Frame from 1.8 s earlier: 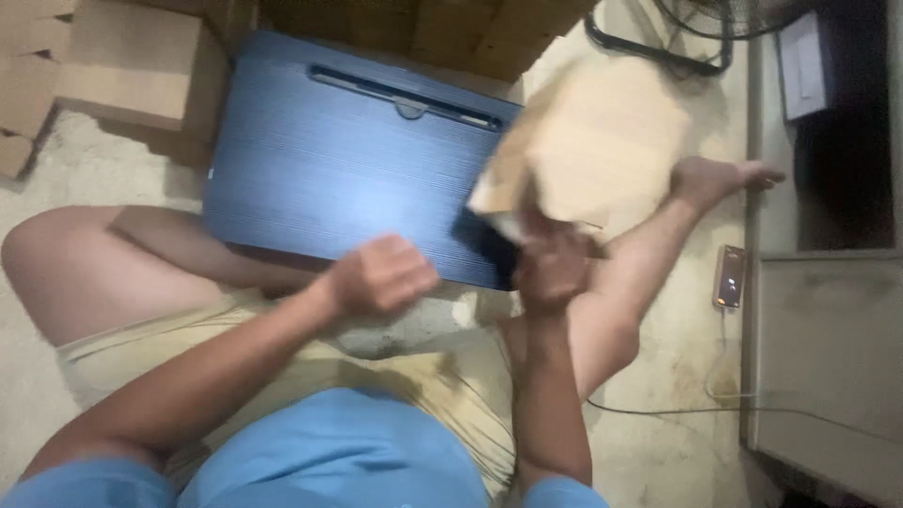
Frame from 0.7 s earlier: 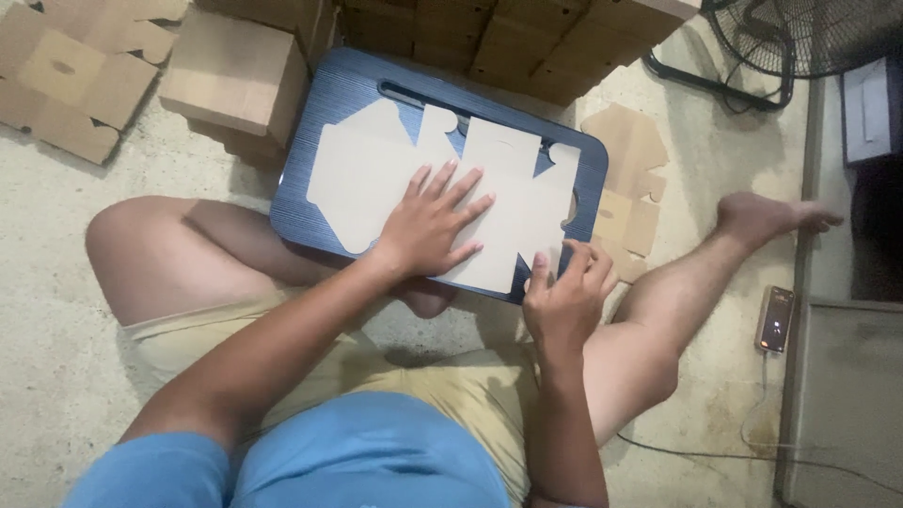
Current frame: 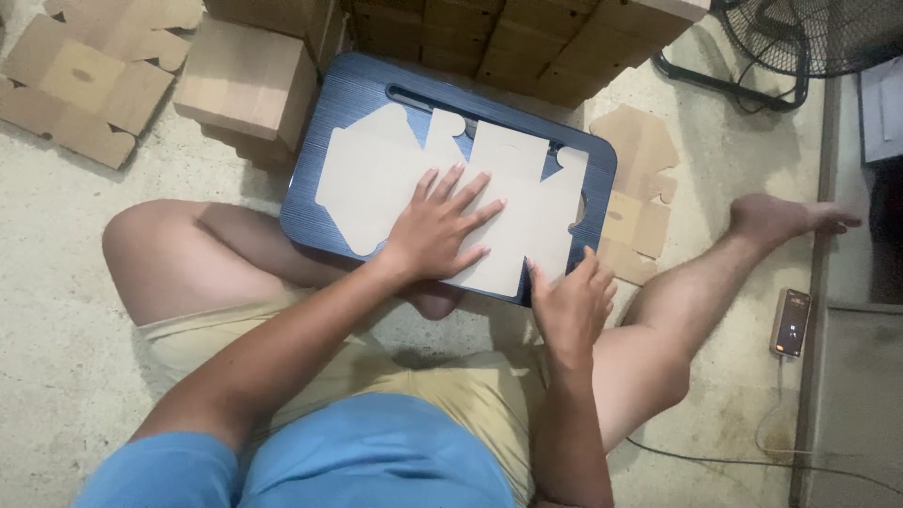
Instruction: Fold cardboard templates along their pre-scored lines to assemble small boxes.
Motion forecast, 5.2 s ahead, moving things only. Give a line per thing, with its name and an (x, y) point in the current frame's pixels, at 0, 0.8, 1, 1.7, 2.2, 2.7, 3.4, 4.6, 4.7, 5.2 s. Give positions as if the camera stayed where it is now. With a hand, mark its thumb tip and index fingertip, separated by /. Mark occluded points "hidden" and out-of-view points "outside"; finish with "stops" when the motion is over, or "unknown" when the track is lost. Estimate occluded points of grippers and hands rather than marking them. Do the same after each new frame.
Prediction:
die-cut cardboard box template: (457, 199) (463, 206) (453, 205) (458, 205) (450, 204) (453, 204) (468, 208) (450, 188) (450, 189) (450, 178)
left hand: (487, 250)/(503, 203) (502, 264)/(514, 211) (496, 245)/(510, 201) (489, 246)/(503, 199) (498, 247)/(508, 194) (474, 204)/(495, 174) (468, 230)/(485, 207) (459, 222)/(468, 173) (461, 223)/(469, 174) (468, 213)/(471, 165)
right hand: (532, 265)/(590, 250) (557, 260)/(593, 259) (536, 267)/(526, 234) (479, 200)/(527, 156) (466, 345)/(500, 291) (478, 268)/(541, 215) (553, 261)/(534, 207) (453, 198)/(491, 155) (462, 221)/(491, 180) (492, 273)/(494, 216)

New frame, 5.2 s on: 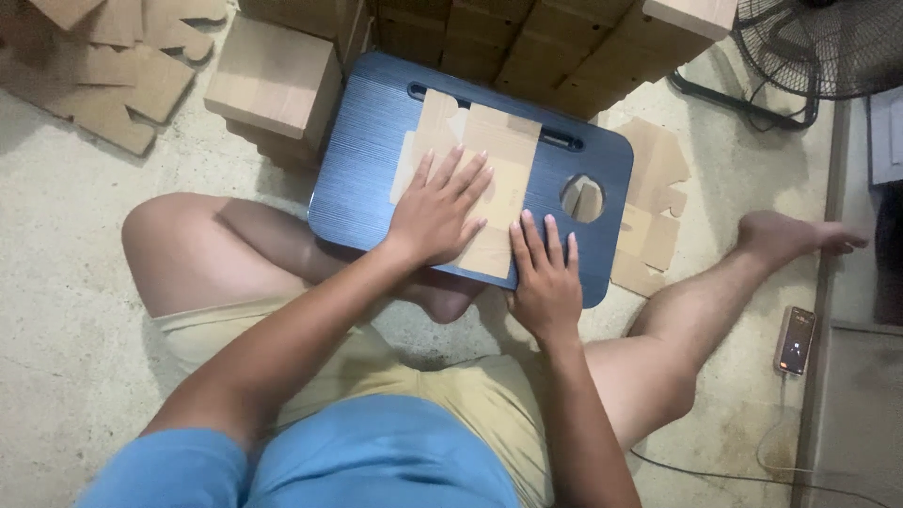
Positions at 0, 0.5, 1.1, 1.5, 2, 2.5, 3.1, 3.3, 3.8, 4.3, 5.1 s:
die-cut cardboard box template: (470, 183) (474, 174) (472, 173) (474, 182) (474, 176) (499, 169) (508, 190) (516, 194) (511, 187) (527, 184) (515, 191)
left hand: (486, 219)/(491, 172) (496, 209)/(499, 162) (477, 195)/(493, 159) (477, 203)/(493, 167) (481, 217)/(440, 158) (543, 198)/(524, 146) (533, 261)/(547, 220) (529, 260)/(545, 221) (435, 178)/(383, 129) (487, 170)/(495, 145) (484, 212)/(473, 157)
right hand: (506, 279)/(512, 223) (493, 268)/(519, 200) (466, 227)/(509, 172) (469, 194)/(517, 142) (455, 261)/(510, 195) (513, 208)/(557, 168) (569, 231)/(618, 185) (622, 239)/(664, 196) (565, 227)/(558, 200) (523, 235)/(548, 188) (471, 243)/(492, 194)

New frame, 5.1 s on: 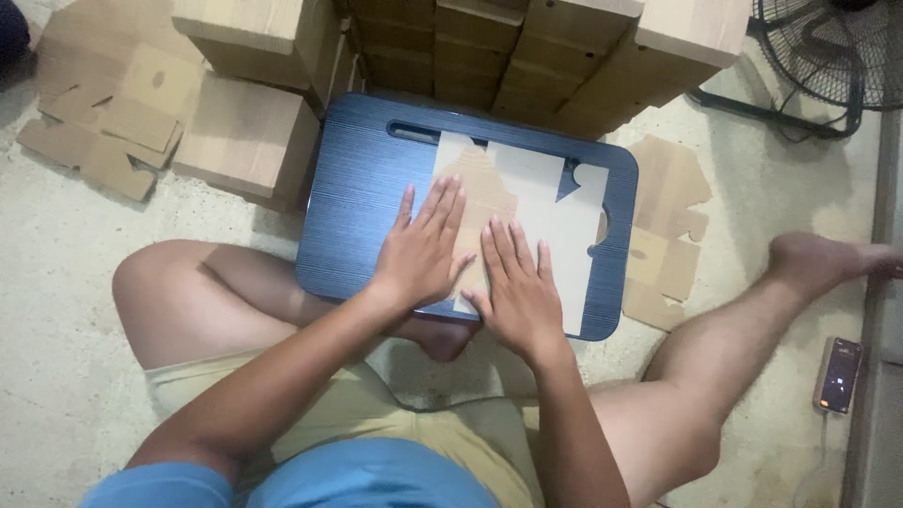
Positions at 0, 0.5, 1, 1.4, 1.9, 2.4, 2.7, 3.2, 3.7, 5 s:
die-cut cardboard box template: (508, 230) (508, 234) (496, 212) (463, 208) (466, 220) stops
left hand: (475, 253)/(463, 195) (465, 269)/(434, 194) (518, 277)/(535, 249) (474, 263)/(459, 212) (525, 304)/(548, 260) (477, 258)/(499, 239) (469, 260)/(492, 238) (458, 240)/(483, 219) (474, 257)/(488, 225) (475, 259)/(496, 236)
right hand: (461, 287)/(484, 233) (444, 339)/(496, 226) (543, 357)/(537, 255) (553, 342)/(542, 266) (559, 291)/(576, 265) (559, 287)/(598, 225) (498, 347)/(480, 275) (495, 284)/(510, 235) (492, 281)/(537, 206) (533, 213)/(548, 168)

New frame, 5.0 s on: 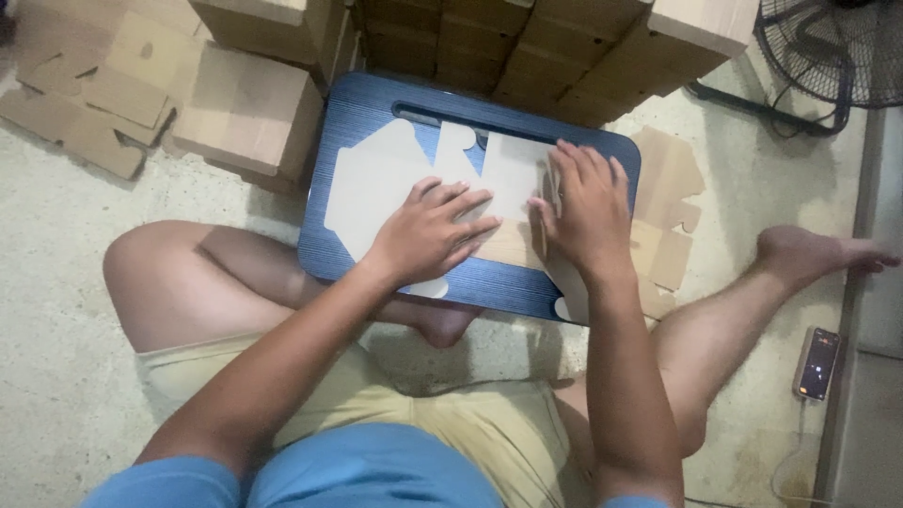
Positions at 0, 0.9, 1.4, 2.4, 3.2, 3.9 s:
left hand: (478, 244)/(499, 222) (466, 236)/(474, 197) (439, 232)/(444, 203) (399, 220)/(403, 191) (387, 216)/(383, 165) (371, 201)/(385, 187)
right hand: (536, 199)/(553, 154) (503, 232)/(516, 210) (455, 177)/(461, 118) (444, 196)/(454, 194) (409, 188)/(399, 181) (381, 294)/(380, 248)

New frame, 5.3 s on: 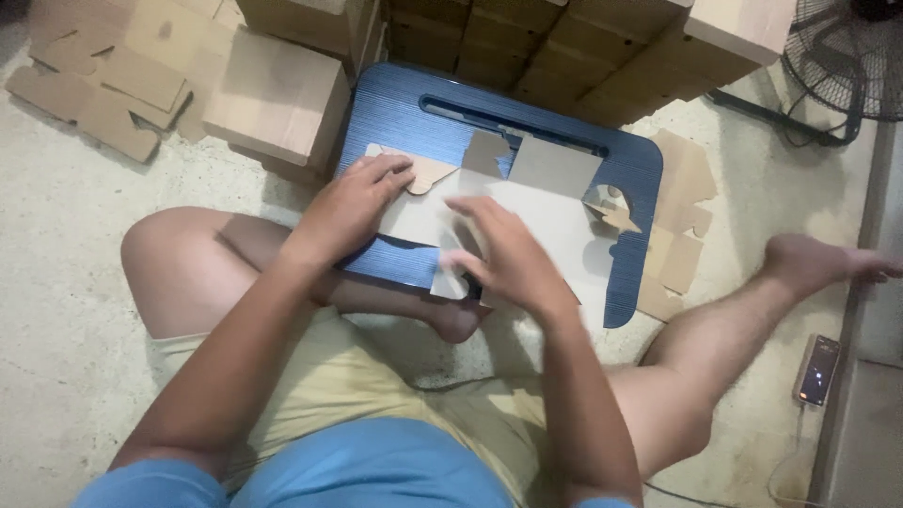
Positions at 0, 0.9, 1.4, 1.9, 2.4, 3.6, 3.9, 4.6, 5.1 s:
die-cut cardboard box template: (488, 214) (491, 211) (497, 206) (497, 203) (498, 203) stops
left hand: (394, 192)/(414, 178) (527, 303)/(529, 287) (541, 259)/(551, 260) (545, 258)/(548, 262) (549, 252)/(550, 260) (449, 295)/(460, 262) (447, 282)/(452, 263) (518, 253)/(526, 250) (528, 262)/(528, 256)
right hand: (450, 262)/(445, 204) (603, 295)/(600, 290) (580, 273)/(589, 277) (558, 269)/(565, 265) (567, 263)/(571, 272) (560, 262)/(554, 263) (560, 267)/(555, 266) (553, 262)/(541, 262) (549, 265)/(542, 263)

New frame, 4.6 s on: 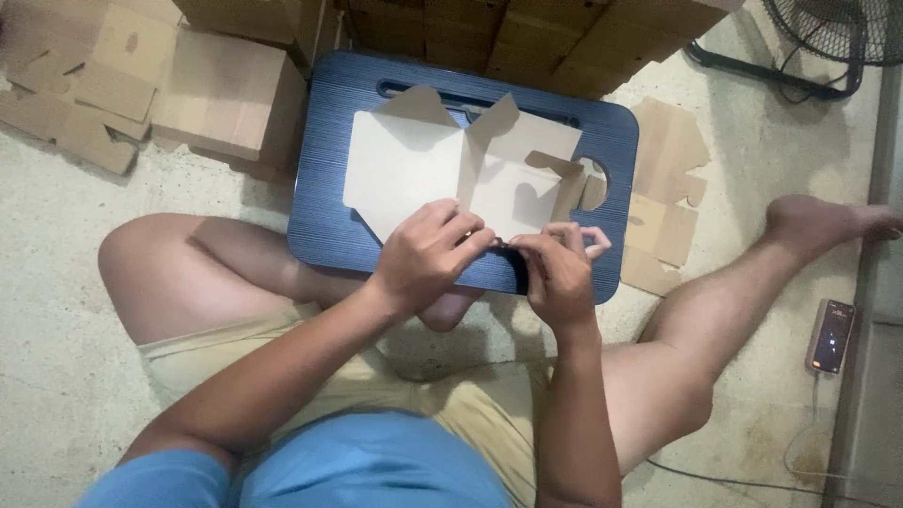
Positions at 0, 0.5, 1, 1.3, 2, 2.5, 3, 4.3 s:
die-cut cardboard box template: (467, 181) (468, 180) (467, 184) (470, 181) (467, 180) (456, 156) (467, 146) (514, 185)
left hand: (485, 234)/(492, 230) (496, 242)/(495, 237) (489, 242)/(494, 237) (496, 238)/(497, 244) (490, 243)/(503, 244) (465, 224)/(472, 230) (529, 277)/(508, 209) (395, 246)/(398, 245)
right hand: (524, 241)/(512, 242) (522, 244)/(513, 243) (522, 241)/(513, 239) (517, 241)/(509, 241) (521, 244)/(520, 253) (516, 282)/(536, 241) (547, 223)/(526, 209) (475, 244)/(474, 241)

